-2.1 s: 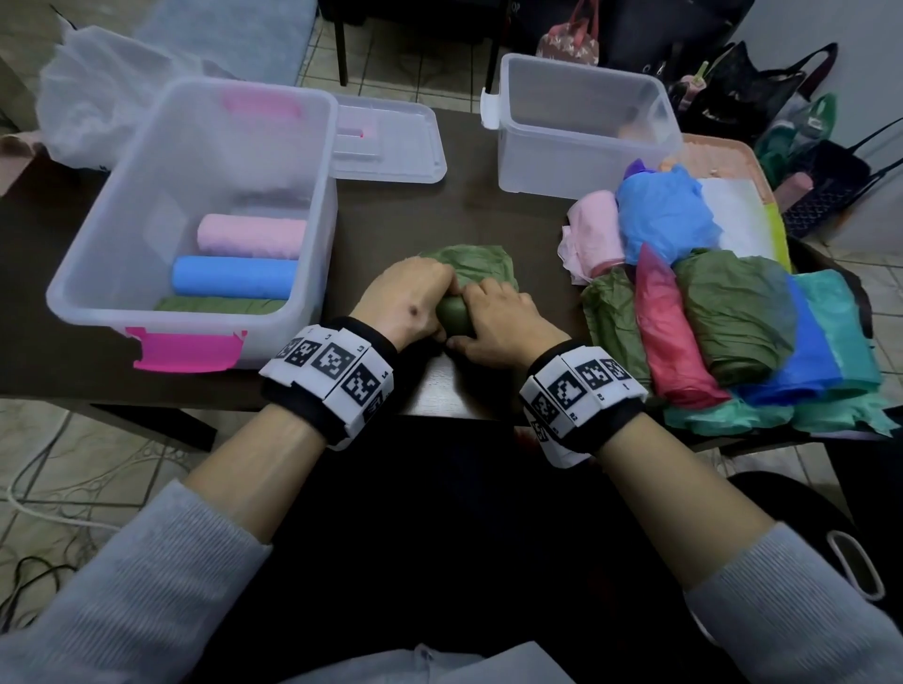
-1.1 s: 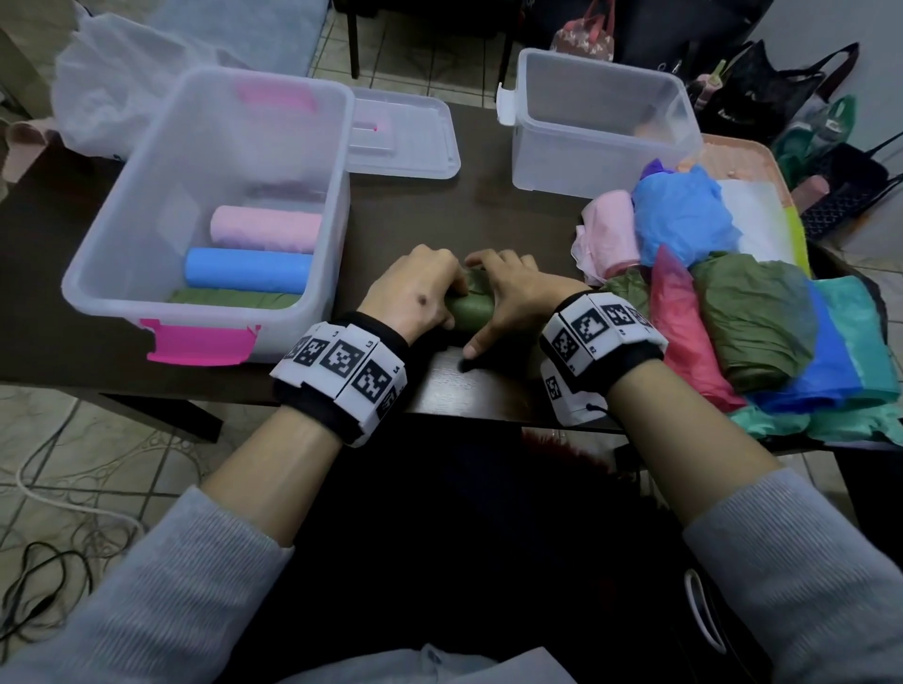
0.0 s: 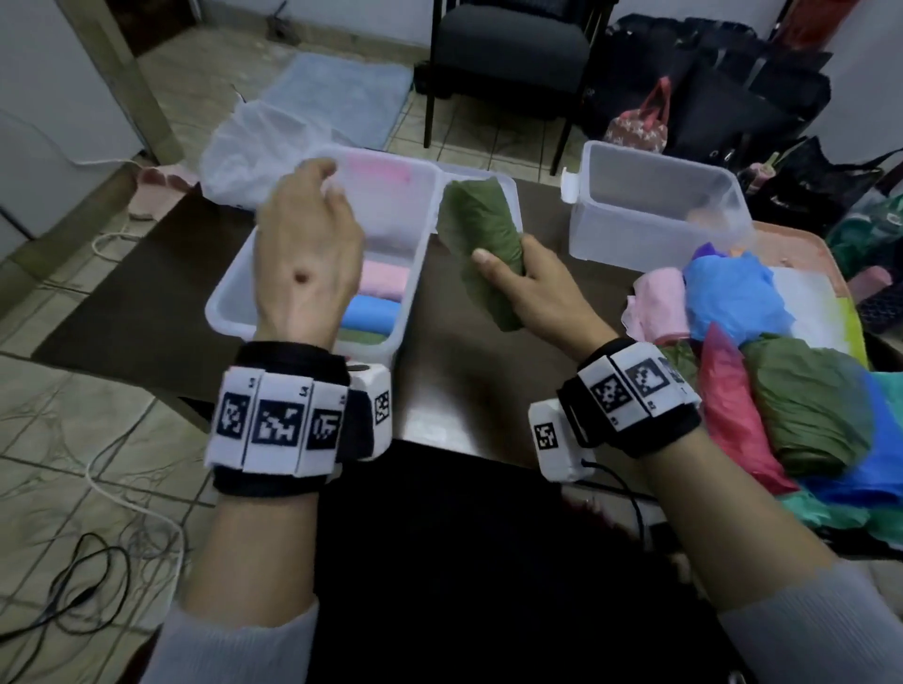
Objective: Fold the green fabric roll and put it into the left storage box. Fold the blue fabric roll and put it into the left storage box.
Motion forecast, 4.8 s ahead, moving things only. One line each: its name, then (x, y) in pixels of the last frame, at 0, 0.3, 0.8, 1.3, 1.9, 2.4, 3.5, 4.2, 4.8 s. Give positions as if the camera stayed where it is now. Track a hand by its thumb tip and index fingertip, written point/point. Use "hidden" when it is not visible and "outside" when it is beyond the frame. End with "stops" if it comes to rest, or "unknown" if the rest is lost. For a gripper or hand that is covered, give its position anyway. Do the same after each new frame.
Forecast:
green fabric roll: (484, 247) (388, 164) (340, 192) (361, 221) (363, 232) (376, 253) stops
blue fabric roll: (734, 296) (734, 296) (734, 296) (734, 296) (734, 296) (734, 296) (734, 296) (718, 280) (707, 273)
left hand: (321, 175)/(321, 150) (235, 262)/(236, 284) (215, 308)/(240, 326) (222, 313)/(248, 324) (219, 308)/(248, 319) (240, 273)/(258, 287) (452, 281)/(468, 253) (545, 390)/(531, 348) (545, 389)/(531, 346)
right hand: (476, 249)/(486, 249) (382, 183)/(400, 161) (335, 211)/(355, 170) (338, 225)/(378, 212) (348, 217)/(351, 205) (434, 230)/(443, 190) (520, 254)/(525, 244) (687, 308)/(706, 299) (697, 268)/(705, 271)

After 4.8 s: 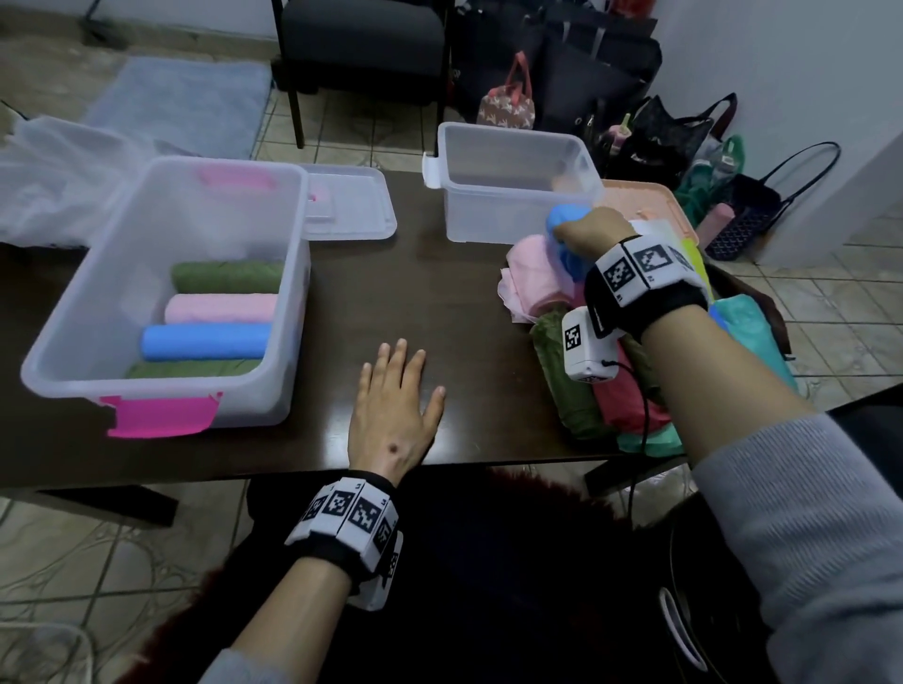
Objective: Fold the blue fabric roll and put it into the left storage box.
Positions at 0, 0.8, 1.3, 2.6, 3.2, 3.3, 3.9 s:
blue fabric roll: (569, 237) (434, 323) (406, 299) (425, 334) (418, 347) stops
left hand: (439, 381)/(420, 340) (466, 384)/(405, 319) (356, 261)/(358, 274) (438, 203)/(442, 196) (447, 342)/(443, 297) (447, 341)/(443, 298) (437, 333)/(437, 291)
right hand: (557, 234)/(567, 235) (427, 302)/(448, 313) (453, 316)/(420, 293) (436, 423)/(423, 388) (433, 432)/(421, 395) (434, 430)/(420, 396) (424, 417)/(416, 371)

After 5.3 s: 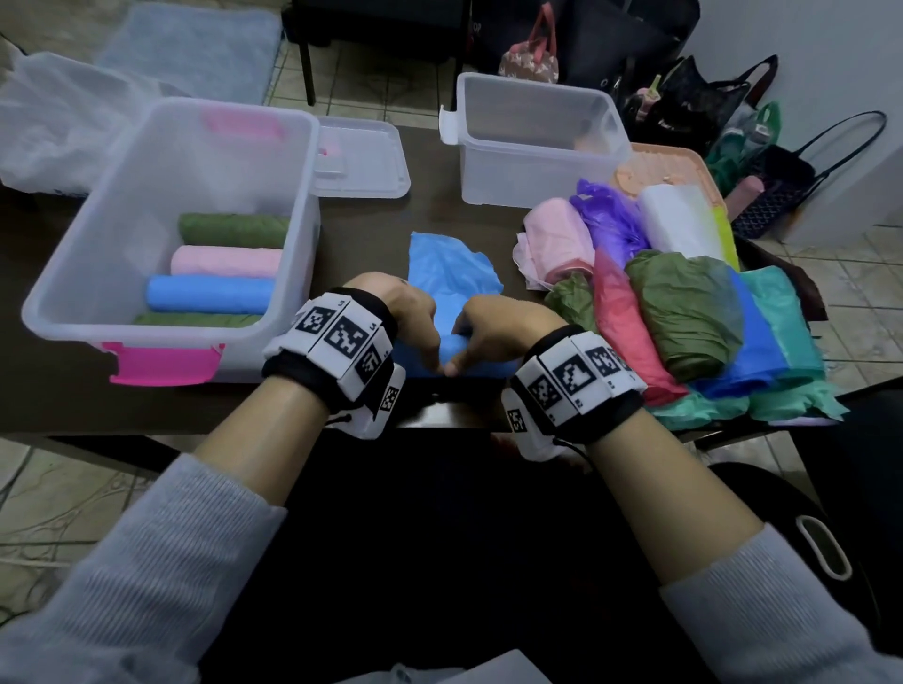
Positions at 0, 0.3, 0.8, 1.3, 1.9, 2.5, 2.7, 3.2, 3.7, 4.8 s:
blue fabric roll: (450, 310) (454, 314) (454, 307) (444, 311) (447, 312) (441, 316) (443, 317) (435, 281) (286, 136) (188, 147)
left hand: (440, 362)/(420, 345) (426, 353)/(439, 316) (426, 301)/(442, 286) (438, 352)/(435, 312) (442, 326)/(443, 299) (439, 323)/(444, 298) (434, 313)/(442, 293) (380, 180)/(377, 150) (82, 245)/(51, 265) (18, 312)/(54, 315)
right hand: (444, 369)/(461, 347) (442, 350)/(464, 319) (467, 348)/(462, 344) (454, 348)/(457, 305) (454, 332)/(448, 298) (438, 360)/(459, 315) (438, 357)/(454, 307) (416, 300)/(448, 273) (245, 151)/(292, 126) (189, 174)/(174, 103)

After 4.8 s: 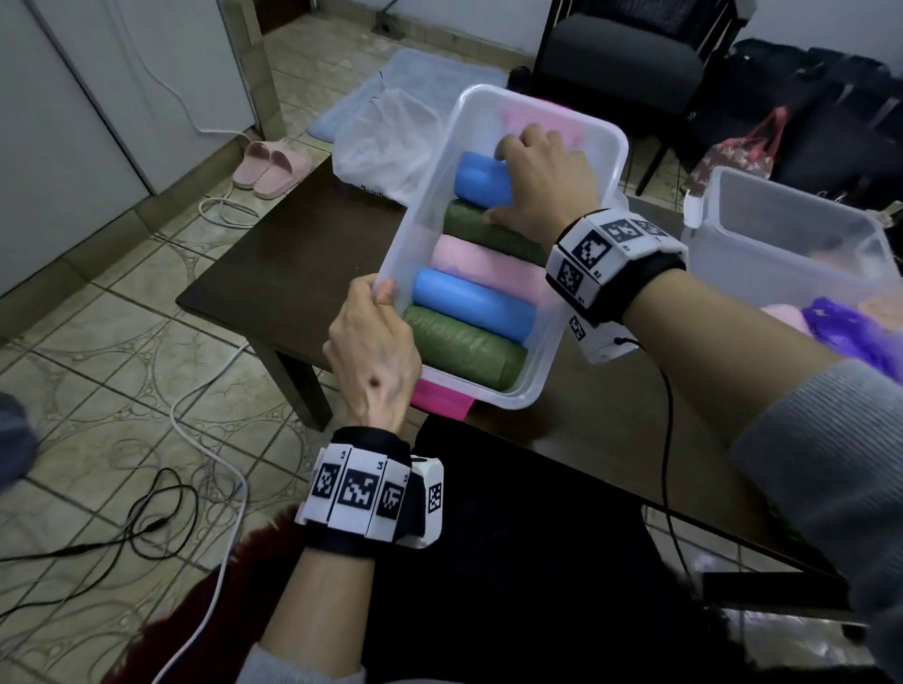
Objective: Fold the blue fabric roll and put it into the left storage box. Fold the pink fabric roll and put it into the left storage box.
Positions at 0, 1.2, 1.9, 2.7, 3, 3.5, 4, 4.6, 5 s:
blue fabric roll: (494, 183) (504, 239) stops
pink fabric roll: (787, 317) (787, 317) (764, 344) (649, 364) (652, 389) (678, 377) (663, 379) (693, 350) (696, 339)
clear storage box with pink latches: (494, 250) (484, 273) (479, 265) stops
left hand: (381, 278)/(388, 286) (392, 257)/(382, 261) (643, 418)/(625, 357) (610, 343)/(585, 336) (653, 363)/(606, 361) (685, 340)/(669, 315) (671, 343)/(620, 320) (696, 300)/(681, 287) (701, 265)/(686, 255)
right hand: (496, 205)/(506, 151) (564, 241)/(551, 255) (750, 347)/(745, 348) (661, 391)/(667, 341) (643, 447)/(660, 377) (649, 457)/(641, 404) (636, 450)/(627, 409) (652, 449)/(624, 407) (653, 457)/(622, 418)

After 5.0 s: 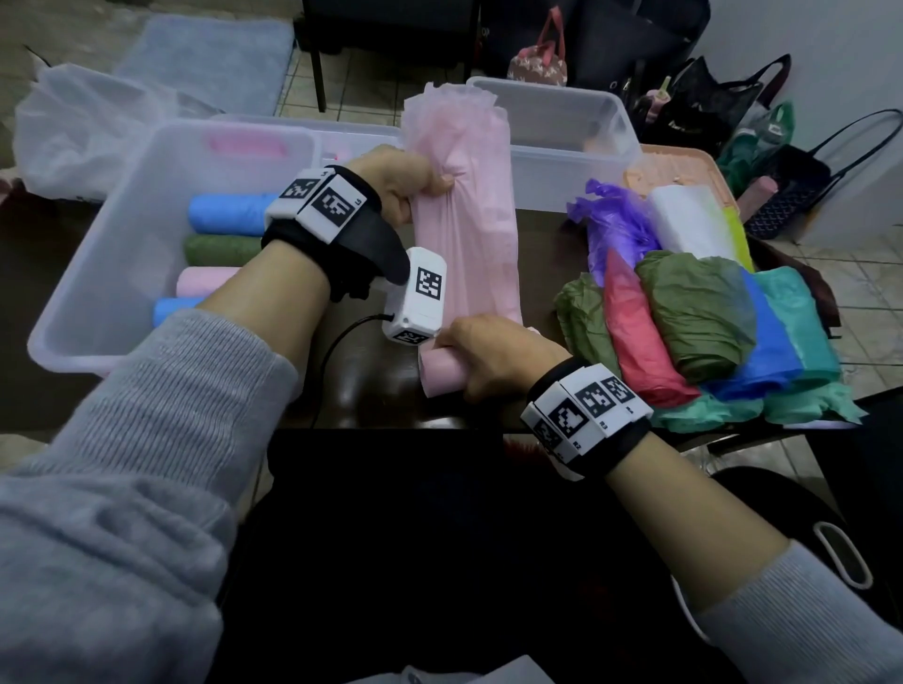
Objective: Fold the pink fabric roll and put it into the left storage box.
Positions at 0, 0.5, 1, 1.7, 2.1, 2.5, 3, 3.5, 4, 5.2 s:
pink fabric roll: (466, 261) (450, 298) (439, 300) (435, 307) (437, 306) (441, 307) (447, 306) (450, 300) (445, 322) (443, 311)
left hand: (451, 184)/(442, 177) (481, 222)/(462, 181) (467, 302)/(466, 263) (463, 307)/(451, 234) (423, 318)/(428, 308) (439, 360)/(429, 330) (431, 328)/(440, 314) (423, 336)/(435, 306) (411, 349)/(432, 325) (419, 319)/(434, 301)
right hand: (468, 387)/(436, 360) (453, 400)/(429, 358) (445, 390)/(424, 353) (430, 406)/(439, 352) (428, 393)/(425, 346) (447, 391)/(448, 334) (467, 362)/(453, 319) (457, 365)/(457, 315) (451, 376)/(443, 348) (446, 342)/(438, 310)

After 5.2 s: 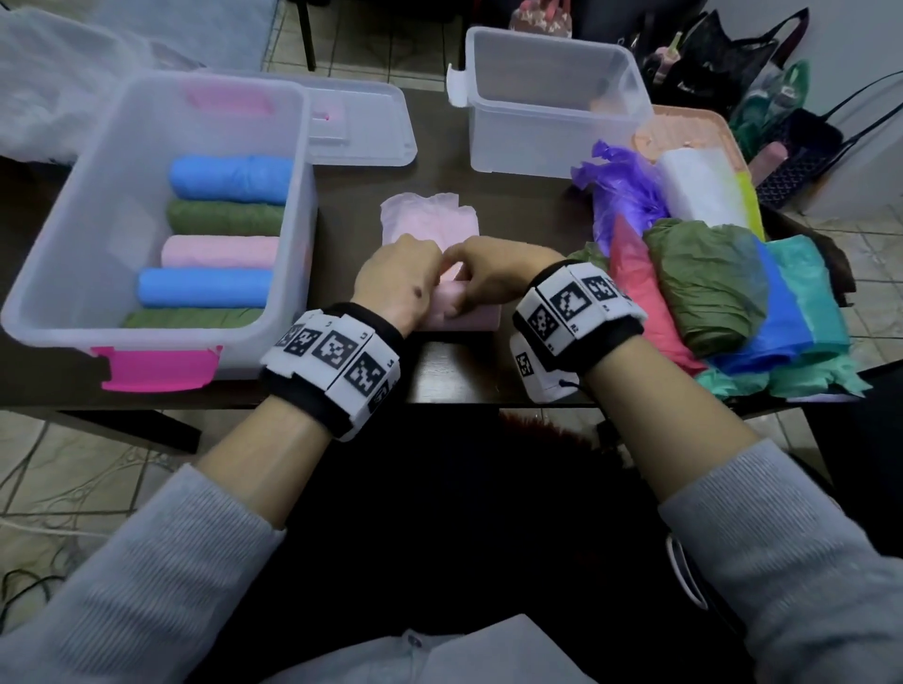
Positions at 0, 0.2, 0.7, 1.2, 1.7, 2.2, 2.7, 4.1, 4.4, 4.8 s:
pink fabric roll: (444, 282) (440, 276) (447, 296) (447, 290) (449, 299) (453, 296) (446, 289) (409, 175) (181, 113) (150, 259)
clear storage box with pink latches: (175, 223) (175, 223) (175, 223) (175, 223) (175, 223) (175, 223) (175, 223) (175, 223) (193, 235) (197, 223)
left hand: (418, 292)/(434, 272) (419, 271)/(430, 263) (437, 331)/(438, 295) (431, 315)/(440, 290) (442, 319)/(443, 288) (422, 306)/(438, 273) (431, 309)/(442, 271) (377, 140)/(369, 94) (56, 195)/(51, 213) (15, 240)/(80, 309)
right hand: (447, 315)/(438, 282) (449, 305)/(446, 272) (463, 328)/(456, 312) (452, 308)/(451, 287) (456, 340)/(454, 304) (451, 315)/(455, 268) (451, 317)/(450, 286) (392, 211)/(424, 187) (179, 158)/(216, 119) (136, 283)/(161, 219)

